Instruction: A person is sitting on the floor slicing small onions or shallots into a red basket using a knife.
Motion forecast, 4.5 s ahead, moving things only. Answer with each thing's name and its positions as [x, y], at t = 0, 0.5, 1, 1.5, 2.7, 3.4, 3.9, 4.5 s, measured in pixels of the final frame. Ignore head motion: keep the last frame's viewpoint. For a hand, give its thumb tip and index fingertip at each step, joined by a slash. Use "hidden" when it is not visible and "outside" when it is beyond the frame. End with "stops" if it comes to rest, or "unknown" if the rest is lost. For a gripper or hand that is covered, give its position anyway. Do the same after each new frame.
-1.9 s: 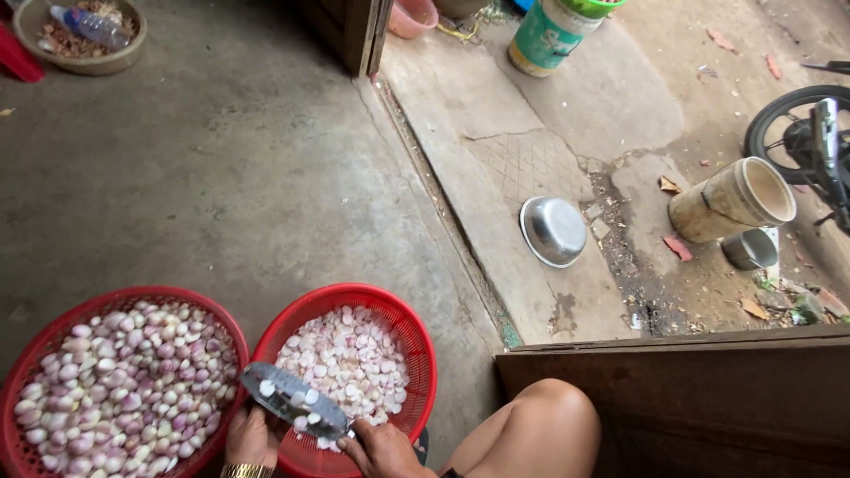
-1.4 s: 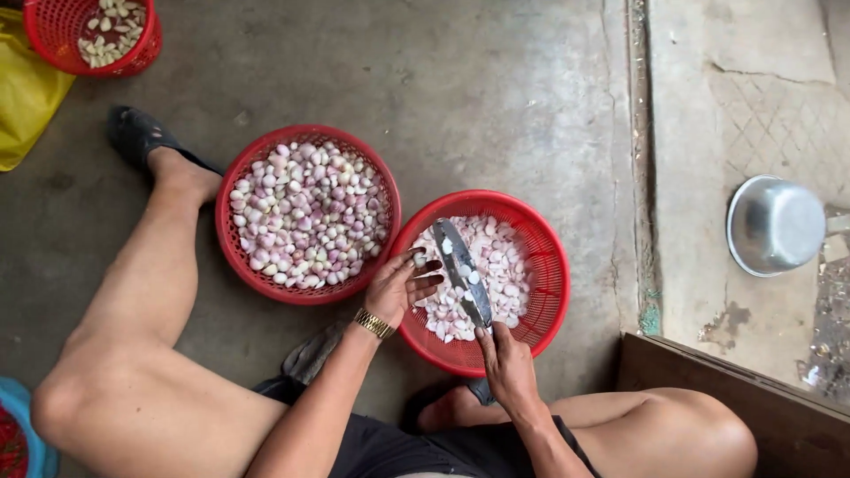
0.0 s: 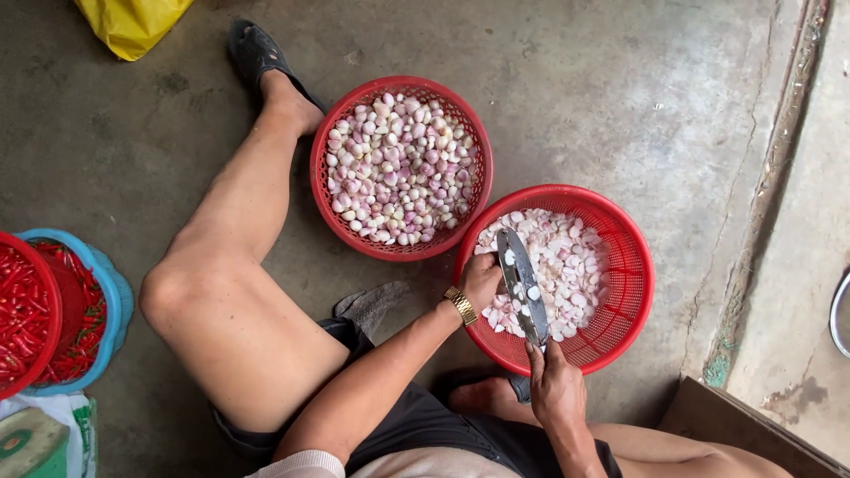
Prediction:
dark-bladed slicing knife: [522, 288] [547, 267] [544, 270] [548, 271] [563, 266] [549, 267] [544, 268] [512, 282]
small peeled shallot: hidden hidden hidden hidden hidden hidden [421, 211] [452, 238]
left hand: [497, 271]/[513, 271] [521, 271]/[532, 282] [523, 252]/[524, 274] [522, 280]/[533, 290] [505, 258]/[510, 253] [417, 217]/[413, 213] [425, 215]/[421, 209] [479, 223]/[491, 235]
right hand: [531, 347]/[541, 353] [548, 324]/[559, 342] [547, 329]/[555, 349] [551, 328]/[560, 350] [557, 322]/[564, 336] [546, 326]/[557, 340] [539, 324]/[549, 342] [524, 336]/[537, 349]

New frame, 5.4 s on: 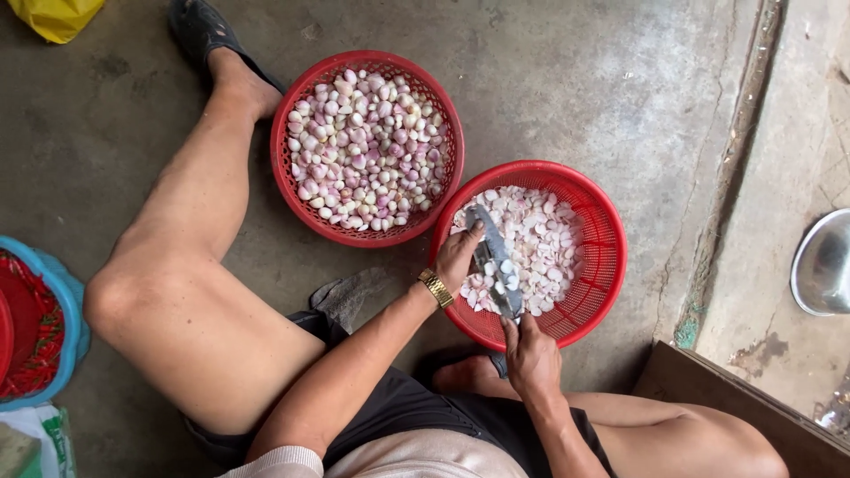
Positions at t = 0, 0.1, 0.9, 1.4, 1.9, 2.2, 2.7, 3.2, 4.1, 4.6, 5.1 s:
dark-bladed slicing knife: [495, 263] [516, 247] [499, 261] [514, 251] [505, 268] [496, 262] [508, 281] [527, 285] [497, 262] [520, 259] [506, 261]
small peeled shallot: hidden hidden hidden hidden hidden hidden [505, 293] [509, 325] [485, 269] [477, 247] [500, 288]
left hand: [480, 226]/[483, 244] [501, 229]/[505, 253] [488, 242]/[493, 245] [439, 203]/[434, 194] [394, 209]/[393, 201] [400, 198]/[400, 193] [497, 285]/[498, 280] [498, 310]/[494, 313] [484, 253]/[489, 250] [469, 228]/[476, 240] [492, 245]/[489, 266]
right hand: [503, 316]/[513, 335] [519, 305]/[527, 323] [511, 320]/[523, 333] [517, 308]/[524, 326] [512, 317]/[525, 330] [506, 323]/[524, 319] [523, 328]/[523, 307] [515, 344]/[515, 336] [514, 324]/[538, 304] [529, 317]/[540, 329] [522, 315]/[530, 335]

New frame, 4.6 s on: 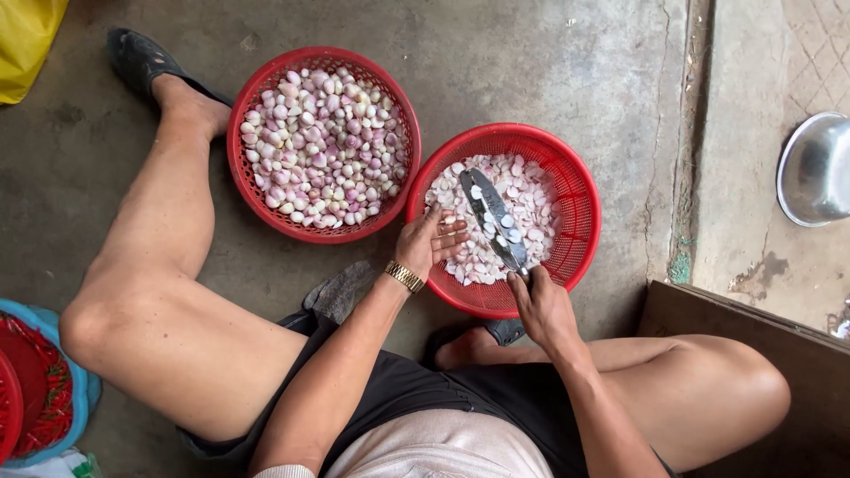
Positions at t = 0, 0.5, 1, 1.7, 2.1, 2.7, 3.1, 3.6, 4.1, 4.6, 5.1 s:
dark-bladed slicing knife: [494, 223] [479, 227] [476, 239] [473, 237] [499, 211] [509, 205] [501, 203] [501, 204] [477, 216] [460, 231] [484, 215]
small peeled shallot: [449, 219] [473, 254] hidden hidden hidden hidden hidden hidden hidden hidden hidden
small peeled shallot: hidden hidden hidden hidden hidden hidden hidden hidden [392, 205] [433, 221] [473, 236]
left hand: [436, 202]/[448, 213] [457, 213]/[459, 235] [459, 218]/[453, 227] [458, 213]/[456, 223] [435, 202]/[427, 188] [450, 217]/[447, 208] [353, 201]/[351, 197] [351, 207]/[339, 196] [381, 183]/[388, 181] [437, 218]/[443, 209] [461, 234]/[468, 229]
right hand: [510, 278]/[526, 288] [501, 278]/[515, 296] [498, 294]/[512, 307] [496, 292]/[511, 307] [517, 273]/[531, 275] [516, 270]/[534, 268] [511, 269]/[525, 268] [504, 268]/[518, 275] [490, 277]/[501, 280] [484, 284]/[498, 289] [496, 268]/[510, 287]

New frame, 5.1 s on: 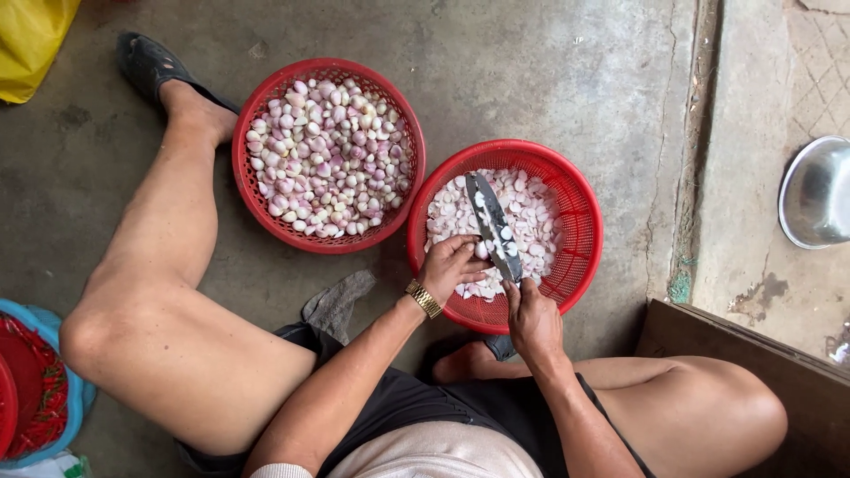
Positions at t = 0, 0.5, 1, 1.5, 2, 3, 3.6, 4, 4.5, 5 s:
dark-bladed slicing knife: [494, 228] [480, 242] [478, 240] [476, 252] [496, 230] [479, 246] [483, 241] [509, 226] [514, 224] [502, 227]
small peeled shallot: [482, 248] [467, 256] [475, 256] [484, 257] [493, 258] hidden hidden hidden hidden hidden
left hand: [470, 245]/[478, 240] [455, 211]/[472, 227] [469, 225]/[469, 239] [463, 220]/[462, 230] [491, 247]/[493, 257] [473, 230]/[472, 232] [476, 223]/[461, 252] [493, 260]/[493, 259] [394, 195]/[397, 190] [379, 218]/[377, 206]
right hand: [504, 282]/[517, 301] [497, 297]/[508, 314] [494, 294]/[510, 310] [493, 304]/[507, 320] [506, 283]/[518, 304] [494, 300]/[507, 318] [497, 299]/[514, 312] [515, 282]/[528, 300] [520, 281]/[530, 296] [510, 285]/[522, 293]

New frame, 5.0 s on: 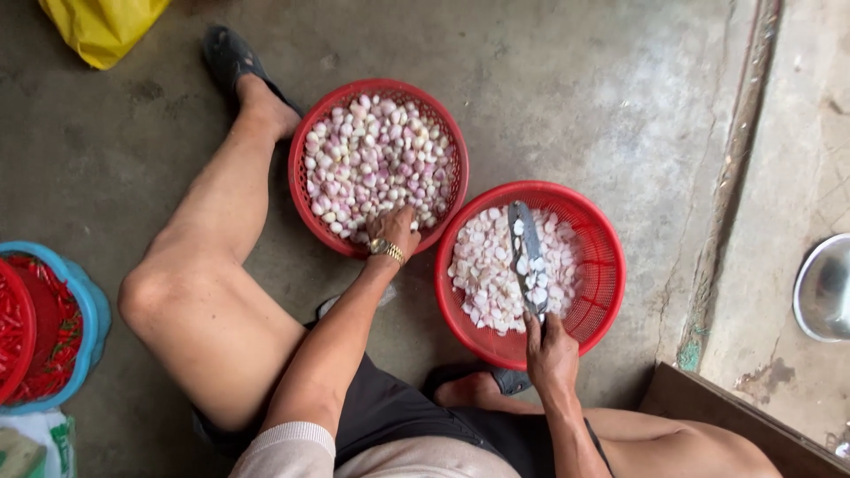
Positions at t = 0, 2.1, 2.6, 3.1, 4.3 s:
dark-bladed slicing knife: [529, 260] hidden [508, 272] [520, 260] [504, 271]
left hand: [409, 233]/[409, 221] [514, 241]/[508, 261] [495, 250]/[497, 260] [510, 264]/[505, 284] [492, 253]/[497, 255]

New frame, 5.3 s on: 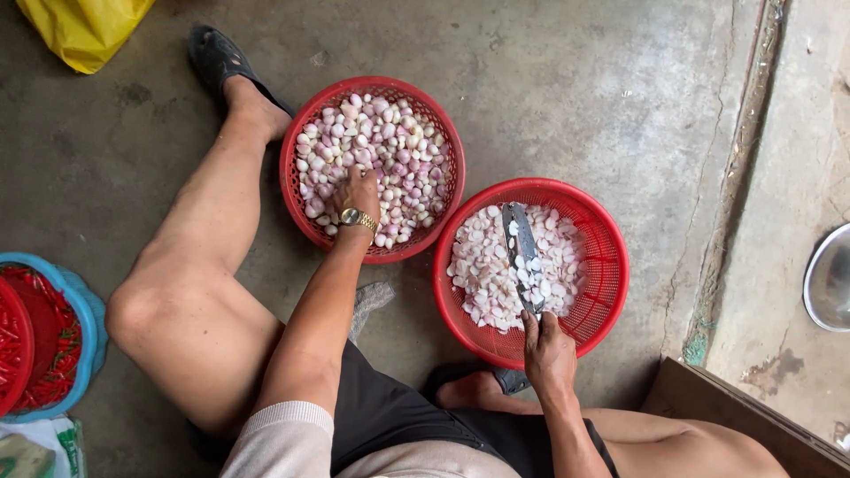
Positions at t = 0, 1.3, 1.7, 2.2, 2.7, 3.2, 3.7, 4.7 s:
dark-bladed slicing knife: [523, 260] [506, 265] [511, 264] [515, 267] [512, 265] [506, 271] [513, 269] [506, 275]
left hand: [371, 181]/[372, 180] [483, 234]/[492, 259] [494, 247]/[501, 258] [503, 257]/[503, 275] [498, 255]/[499, 266] [494, 248]/[498, 255] [500, 252]/[502, 265] [493, 244]/[494, 250]
right hand: [526, 316]/[537, 332] [515, 321]/[530, 340] [519, 324]/[533, 340] [525, 323]/[538, 344] [519, 317]/[528, 337] [516, 328]/[531, 343] [521, 324]/[537, 343] [515, 333]/[528, 346]

